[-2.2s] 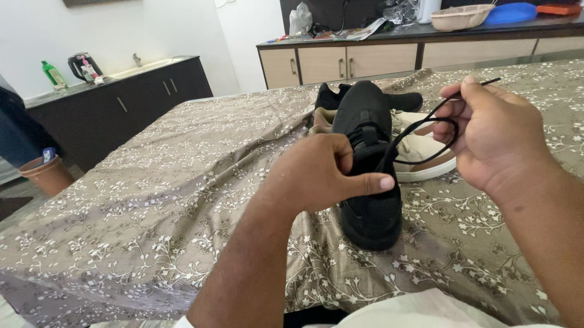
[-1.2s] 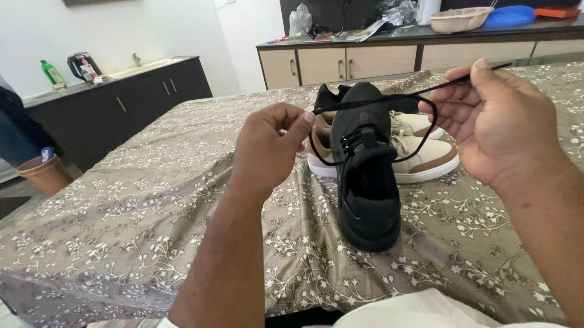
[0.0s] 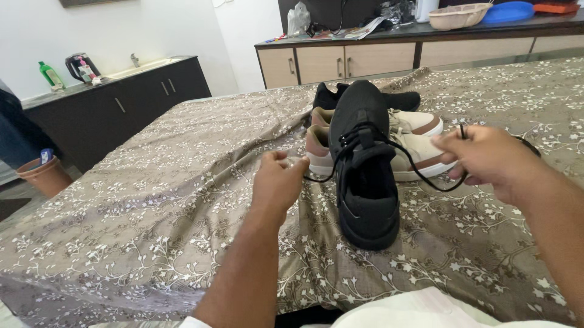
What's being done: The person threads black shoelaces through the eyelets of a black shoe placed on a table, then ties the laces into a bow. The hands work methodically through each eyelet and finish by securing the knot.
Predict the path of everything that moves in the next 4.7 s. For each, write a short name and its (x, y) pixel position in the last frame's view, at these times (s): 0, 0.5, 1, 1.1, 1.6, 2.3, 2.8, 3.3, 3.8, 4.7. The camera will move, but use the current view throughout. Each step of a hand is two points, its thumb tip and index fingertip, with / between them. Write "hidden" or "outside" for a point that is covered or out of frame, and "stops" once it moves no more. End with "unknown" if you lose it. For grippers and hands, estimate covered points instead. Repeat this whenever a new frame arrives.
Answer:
black shoelace: (365, 137) (366, 138) (365, 139) (365, 139) (366, 138) (367, 131) (370, 130) (368, 131) (368, 129) (377, 118)
left hand: (302, 156)/(283, 153) (340, 164)/(335, 172) (311, 145)/(315, 163) (307, 140)/(311, 162) (299, 116)/(319, 118) (312, 107)/(348, 106) (353, 118)/(358, 105) (335, 113)/(334, 116) (338, 118)/(349, 100) (371, 123)/(368, 109)
right hand: (438, 137)/(450, 146) (400, 155)/(399, 164) (443, 111)/(444, 135) (454, 102)/(455, 127) (460, 93)/(450, 114) (405, 103)/(390, 94) (400, 111)/(389, 100) (399, 115)/(396, 106) (398, 117)/(392, 108) (384, 122)/(382, 114)

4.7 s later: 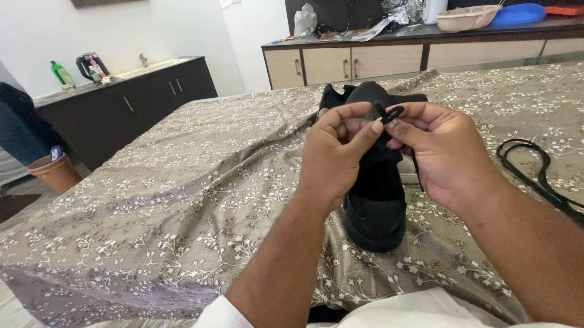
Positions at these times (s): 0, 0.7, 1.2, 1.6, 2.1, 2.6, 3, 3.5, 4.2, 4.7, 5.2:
black shoelace: (383, 118) (377, 127) (377, 126) (376, 132) (377, 128) (375, 133) (375, 141) (374, 146) stops
left hand: (376, 124)/(374, 109) (371, 118)/(370, 121) (375, 120)/(368, 116) (367, 112)/(367, 118) (365, 115)/(368, 126) (340, 126)/(346, 136) (329, 146)/(332, 153) (322, 156)/(326, 162) (350, 177)/(330, 132) (369, 187)/(340, 135) (347, 169)/(337, 146)
right hand: (390, 123)/(388, 115) (380, 135)/(389, 101) (382, 128)/(376, 129) (380, 140)/(368, 138) (388, 132)/(383, 120) (411, 127)/(402, 122) (428, 134)/(415, 128) (433, 146)/(419, 138) (431, 157)/(419, 127) (380, 183)/(386, 133) (404, 182)/(391, 141)

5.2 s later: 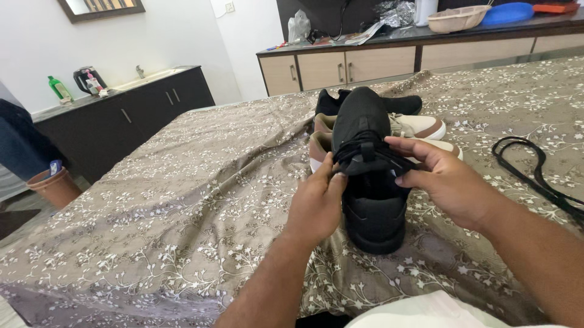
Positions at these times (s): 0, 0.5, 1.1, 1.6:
black sneaker: (369, 169) (366, 165) (367, 159) (339, 148)
black shoelace: (369, 149) (369, 142) (367, 143) (336, 110)
left hand: (341, 172)/(331, 149) (387, 205)/(318, 156) (407, 227)/(327, 179) (338, 181)/(324, 169)
right hand: (398, 182)/(384, 141) (420, 162)/(414, 157) (413, 193)/(419, 188) (409, 195)/(416, 192)

